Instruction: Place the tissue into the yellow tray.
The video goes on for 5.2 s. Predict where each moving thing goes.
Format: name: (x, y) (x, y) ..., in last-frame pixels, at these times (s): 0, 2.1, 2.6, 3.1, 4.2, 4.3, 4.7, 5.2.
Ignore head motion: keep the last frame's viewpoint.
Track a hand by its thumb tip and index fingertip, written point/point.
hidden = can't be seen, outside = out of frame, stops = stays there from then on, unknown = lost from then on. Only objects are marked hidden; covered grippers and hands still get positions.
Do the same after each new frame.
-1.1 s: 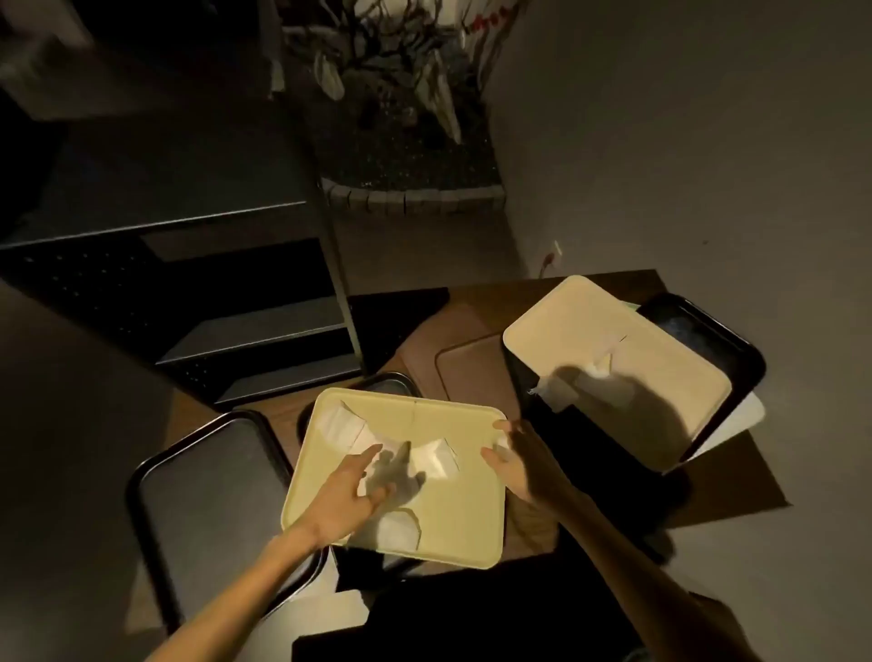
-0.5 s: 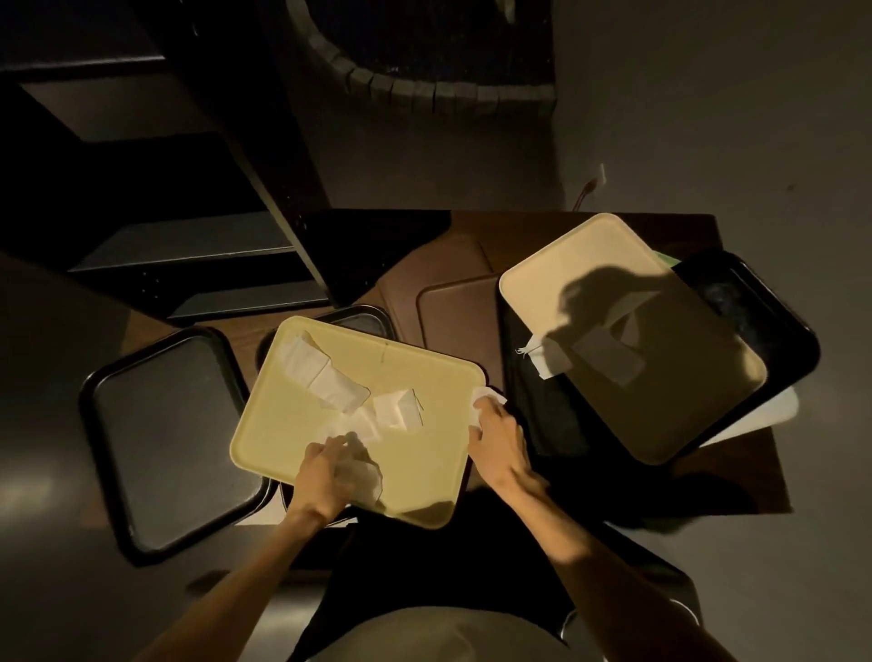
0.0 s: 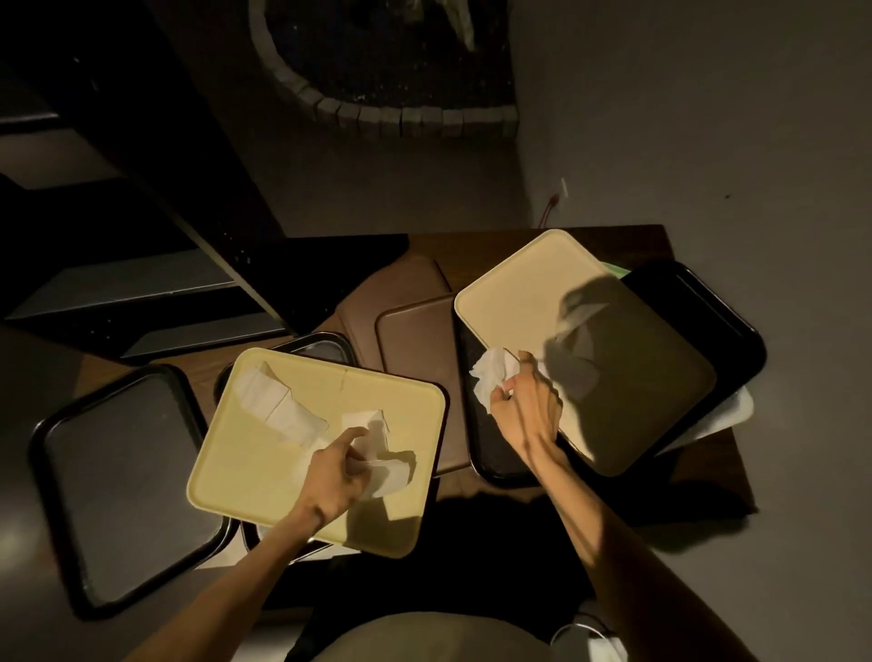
white paper tissues: (368, 457) (379, 469) (347, 491) (325, 449) (203, 456) (168, 464) outside outside
crumpled white tissue: (496, 374) (540, 340) (507, 339) (470, 337) hidden hidden hidden hidden
left hand: (361, 473)/(371, 439) (381, 464)/(369, 444) (329, 489)/(330, 481) (319, 452)/(317, 438) (187, 475)/(204, 445) (156, 479)/(169, 448) outside outside
right hand: (500, 388)/(520, 362) (548, 357)/(552, 346) unknown

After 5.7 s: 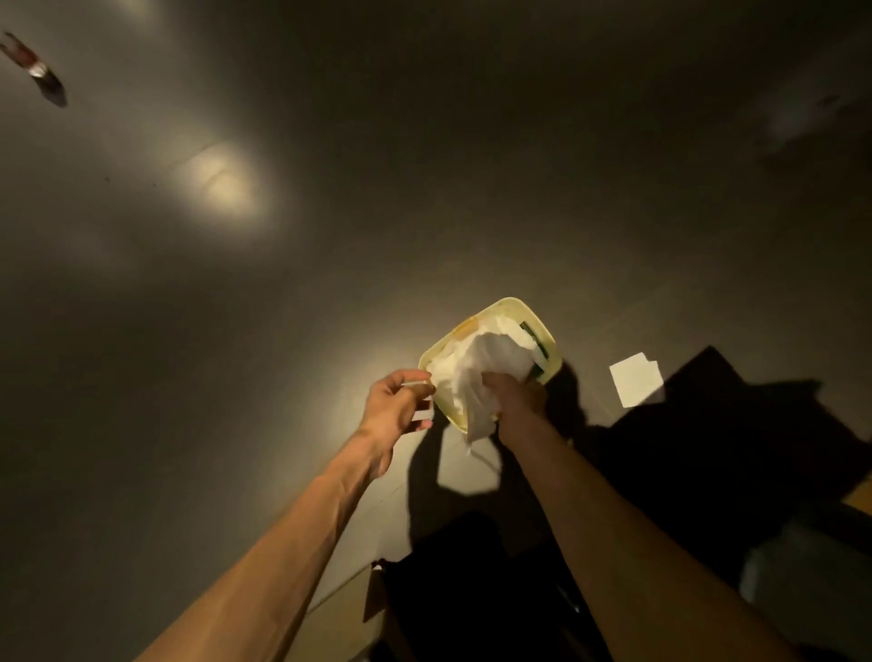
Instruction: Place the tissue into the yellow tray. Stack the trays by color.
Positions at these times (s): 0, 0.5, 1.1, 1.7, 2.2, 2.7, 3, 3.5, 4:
left hand: (425, 387)/(432, 379) (430, 395)/(434, 389) (426, 366)/(437, 356) unknown
right hand: (484, 376)/(500, 376) (466, 362)/(485, 368) (478, 353)/(483, 339) unknown

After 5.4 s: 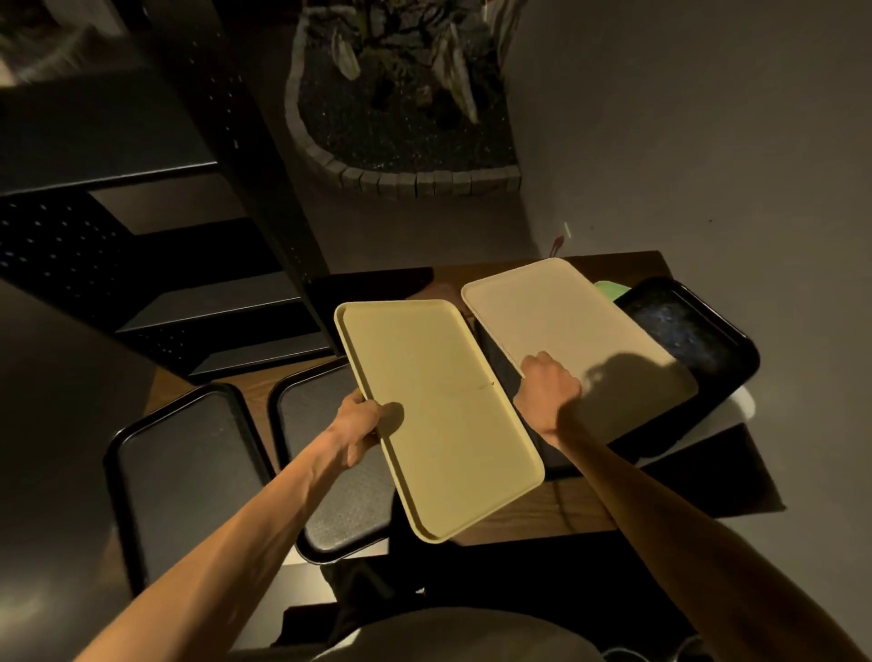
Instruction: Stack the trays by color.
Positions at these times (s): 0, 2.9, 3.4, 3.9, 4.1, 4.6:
beige tray: (579, 348) (360, 479) (340, 477) (361, 466) (380, 453) (461, 454)
black tray: (188, 485) (188, 485) (188, 485) (179, 495) (218, 497) (332, 454)
left hand: (384, 415)/(390, 396) (216, 535)/(205, 522) (170, 532)/(105, 572) (101, 539)/(125, 551) (137, 535)/(163, 554) (302, 491)/(301, 502)
right hand: (530, 387)/(528, 379) (417, 409)/(405, 420) (398, 404)/(404, 408) (419, 389)/(423, 400) (441, 386)/(440, 394) (526, 391)/(528, 397)

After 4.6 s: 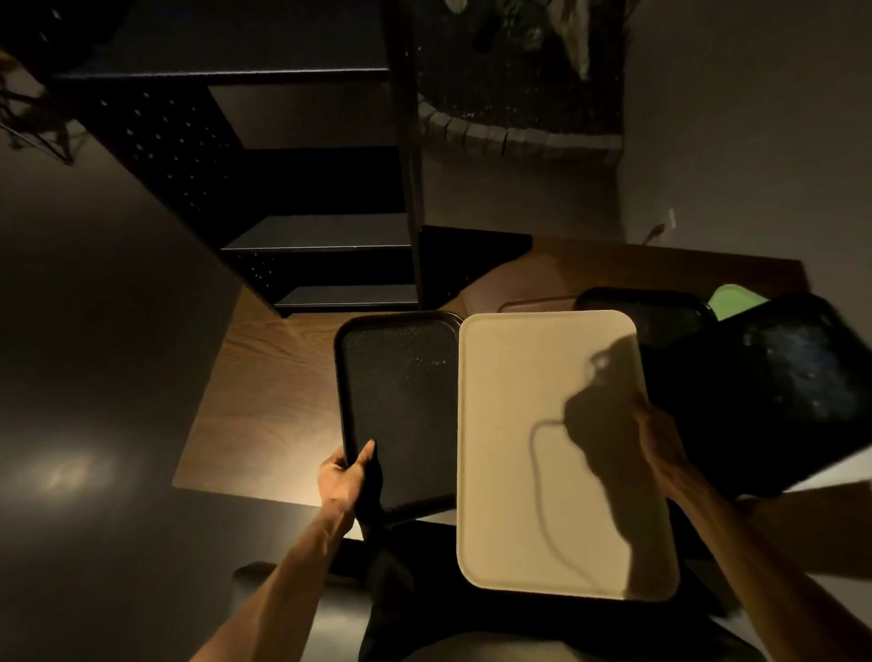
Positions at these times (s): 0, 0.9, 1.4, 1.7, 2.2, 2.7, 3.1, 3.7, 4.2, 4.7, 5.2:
beige tray: (561, 450) (524, 434) (448, 438) (420, 435) (376, 429) (360, 320) stops
black tray: (406, 414) (384, 407) (258, 435) (199, 437) (160, 443) (241, 405) (352, 433) (350, 432) (341, 420) (362, 401) (362, 401)
black tray: hidden hidden hidden (280, 425) (237, 453) hidden hidden hidden hidden hidden hidden
left hand: (376, 446)/(372, 455) (346, 434)/(347, 437) (202, 476)/(202, 477) (140, 482)/(144, 486) (89, 474)/(91, 468) (173, 438)/(168, 455) (281, 448)/(284, 458) (278, 465)/(274, 468) (273, 441)/(269, 440) (411, 375)/(402, 378) (592, 380)/(598, 385)
right hand: (633, 395)/(628, 399) (584, 369)/(578, 382) (500, 382)/(500, 387) unknown

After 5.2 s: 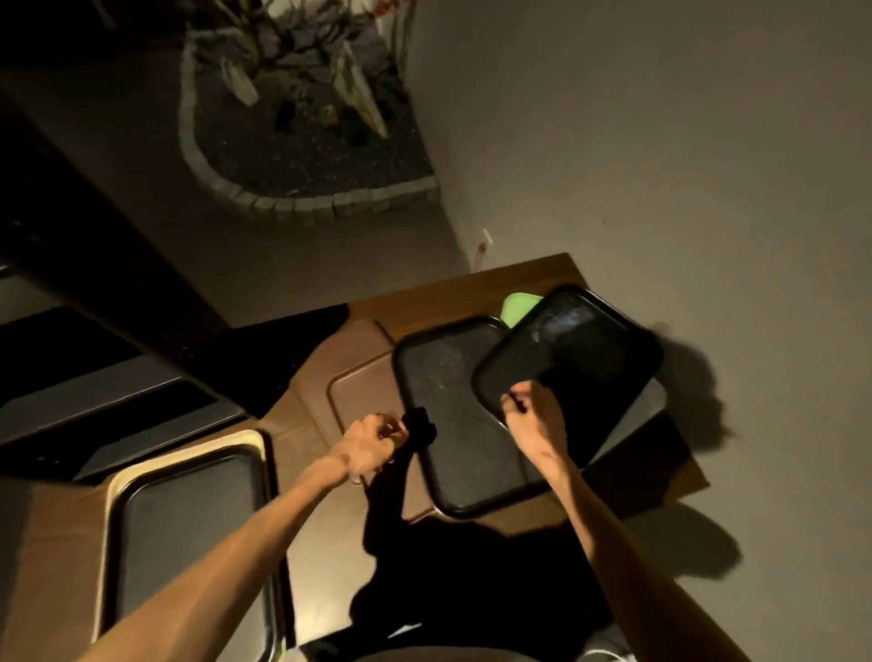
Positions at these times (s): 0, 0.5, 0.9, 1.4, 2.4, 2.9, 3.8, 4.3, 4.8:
black tray: (456, 416) (456, 416) (456, 416) (409, 389) (391, 543) (297, 445) hidden hidden hidden
black tray with whitish stain: (572, 371) (555, 376) (512, 382) (472, 404) (375, 433) (236, 556) (192, 584) (193, 574) (185, 577)
left hand: (398, 437)/(405, 439) (462, 430)/(466, 431) (437, 385)/(442, 396) (419, 461)/(410, 456) (302, 482)/(308, 466) (113, 645)/(133, 611) (78, 653)/(89, 640) (94, 632)/(84, 604) (235, 529)/(249, 508)
right hand: (504, 402)/(511, 399) (598, 433)/(610, 422) (587, 421)/(588, 402) (556, 410)/(552, 395) (441, 421)/(451, 402) (293, 531)/(297, 518) (238, 552)/(263, 554) (256, 533)/(273, 534) (343, 466)/(347, 467)

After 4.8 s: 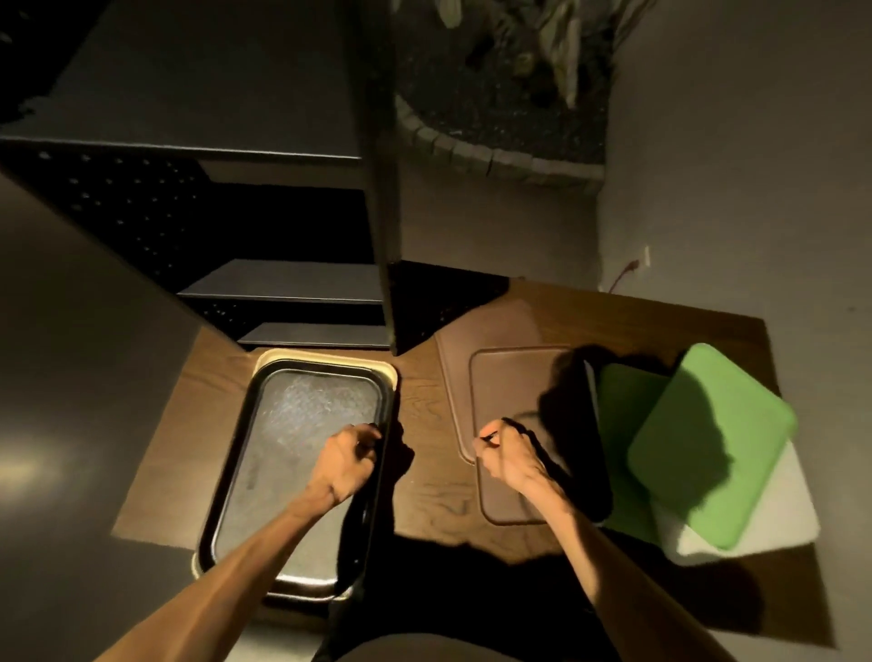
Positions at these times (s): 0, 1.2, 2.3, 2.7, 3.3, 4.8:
brown tray: (538, 430) (556, 442) (499, 393) (510, 400) hidden (410, 368)
brown tray: (484, 334) (484, 334) (484, 334) (484, 334) (484, 334) (527, 443)
green tray: (711, 444) (685, 441) (524, 444) (516, 459) (476, 463) (412, 425)
left hand: (365, 456)/(379, 442) (504, 470)/(509, 459) (502, 471)/(486, 465) (502, 480)/(493, 470) (473, 481)/(475, 474) (408, 434)/(399, 413)
right hand: (476, 446)/(478, 447) (659, 511)/(650, 486) (518, 539)/(512, 506) (601, 465)/(618, 459) (565, 448)/(554, 460) (551, 503)/(585, 506)

